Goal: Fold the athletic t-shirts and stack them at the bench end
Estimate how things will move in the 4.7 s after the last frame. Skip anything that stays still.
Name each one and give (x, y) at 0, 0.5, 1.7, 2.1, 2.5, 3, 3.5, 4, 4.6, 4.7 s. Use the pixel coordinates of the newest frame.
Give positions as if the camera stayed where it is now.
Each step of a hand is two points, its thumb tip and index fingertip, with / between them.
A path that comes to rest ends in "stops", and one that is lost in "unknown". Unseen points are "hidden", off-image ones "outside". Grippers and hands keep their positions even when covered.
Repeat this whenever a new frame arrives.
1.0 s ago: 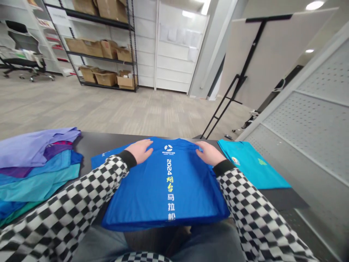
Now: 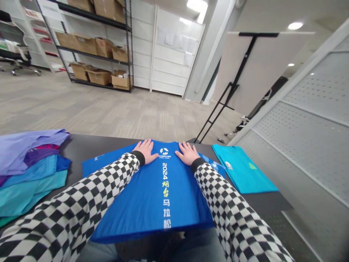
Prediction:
royal blue marathon t-shirt: (162, 185) (161, 189) (162, 185) (161, 186) (156, 186) stops
left hand: (158, 153)/(153, 142) (187, 174)/(186, 161) (136, 158)/(141, 157) (138, 164)/(143, 163) (138, 165)/(144, 164) (137, 164)/(142, 164) (147, 161)/(144, 162) (144, 162)/(143, 164) (146, 165)/(148, 163) (147, 165)/(148, 163)
right hand: (175, 151)/(179, 143) (221, 162)/(221, 162) (217, 156)/(218, 158) (191, 152)/(193, 153) (169, 150)/(168, 149) (145, 155)/(146, 154) (189, 151)/(181, 149) (188, 147)/(184, 148) (184, 146)/(181, 144) (183, 147)/(181, 145)

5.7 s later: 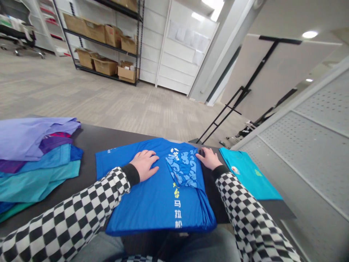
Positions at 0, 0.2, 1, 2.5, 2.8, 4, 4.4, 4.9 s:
royal blue marathon t-shirt: (165, 186) (165, 185) (165, 186) (165, 188) (165, 188) (174, 186) (173, 189) (175, 190)
left hand: (157, 167)/(159, 160) (158, 167)/(159, 160) (158, 169)/(156, 154) (154, 164)/(159, 156) (161, 183)/(166, 168) (206, 219)/(205, 220) (203, 230)/(208, 222) (204, 232)/(203, 234)
right hand: (197, 154)/(199, 149) (191, 155)/(194, 148) (192, 160)/(197, 152) (177, 160)/(174, 156) (188, 157)/(189, 149) stops

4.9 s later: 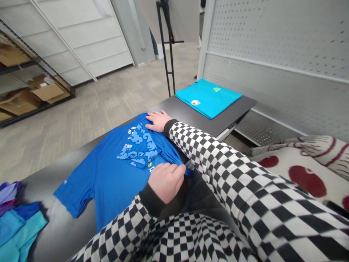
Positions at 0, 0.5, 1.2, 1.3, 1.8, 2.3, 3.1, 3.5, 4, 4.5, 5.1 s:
left hand: (180, 172)/(182, 173) (184, 186)/(180, 179) (177, 196)/(177, 191) (182, 191)/(183, 187) (185, 182)/(189, 180) (183, 211)/(186, 198) (127, 159)/(127, 151) (124, 149)/(121, 156) (120, 155)/(116, 158) (121, 154)/(121, 152) (126, 157)/(125, 147)
right hand: (146, 126)/(146, 118) (146, 126)/(146, 117) (146, 126)/(146, 118) (146, 126)/(146, 118) (146, 126)/(146, 118) (146, 125)/(146, 118) (150, 118)/(148, 117) (153, 118)/(148, 118) (150, 120)/(150, 121) unknown

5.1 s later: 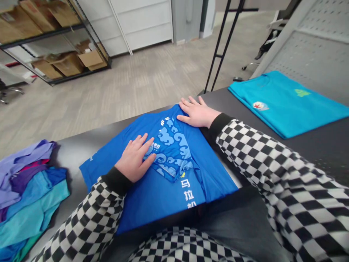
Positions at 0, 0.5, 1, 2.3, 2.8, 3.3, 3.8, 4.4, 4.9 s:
left hand: (153, 154)/(153, 140) (150, 151)/(152, 138) (181, 171)/(178, 171) (169, 163)/(169, 168) (174, 167)/(173, 166) (168, 164)/(171, 160) (174, 160)/(171, 149) (174, 178)/(182, 171) (176, 169)/(173, 153)
right hand: (177, 117)/(177, 102) (173, 123)/(173, 109) stops

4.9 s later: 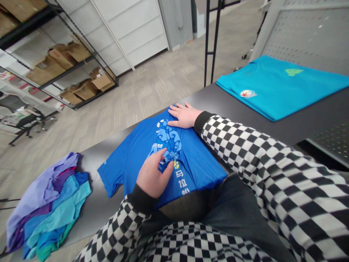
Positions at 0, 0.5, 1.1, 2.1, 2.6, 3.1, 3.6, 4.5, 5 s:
left hand: (170, 163)/(167, 149) (159, 152)/(161, 144) (167, 156)/(171, 143) (164, 165)/(169, 156) (164, 169)/(166, 173) (147, 154)/(149, 154) (156, 163)/(160, 162) (161, 155)/(158, 143) (154, 149)/(147, 136)

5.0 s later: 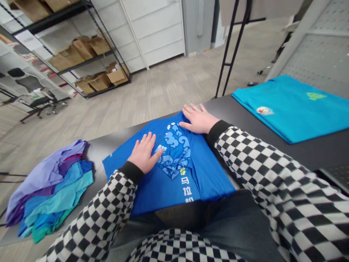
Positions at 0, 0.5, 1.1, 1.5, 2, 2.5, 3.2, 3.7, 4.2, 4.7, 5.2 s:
royal blue marathon t-shirt: (171, 167) (171, 167) (171, 167) (171, 167) (173, 163) (169, 165) (180, 163) stops
left hand: (162, 150)/(156, 136) (153, 134)/(149, 124) (164, 131)/(158, 120) (161, 130)/(154, 120) (111, 157)/(107, 160) (120, 145)/(117, 139) (171, 118)/(171, 120) (148, 132)/(151, 131) (150, 127)/(152, 125) (148, 122)/(152, 119) (151, 124)/(150, 124)
right hand: (179, 125)/(181, 112) (176, 133)/(176, 119) (175, 133)/(174, 118) (175, 133)/(174, 117) (180, 124)/(177, 112) (185, 118)/(182, 110) (186, 121)/(184, 121) (185, 129)/(190, 130) (193, 130)/(195, 131) (193, 131)/(194, 131) (189, 131)/(194, 131)

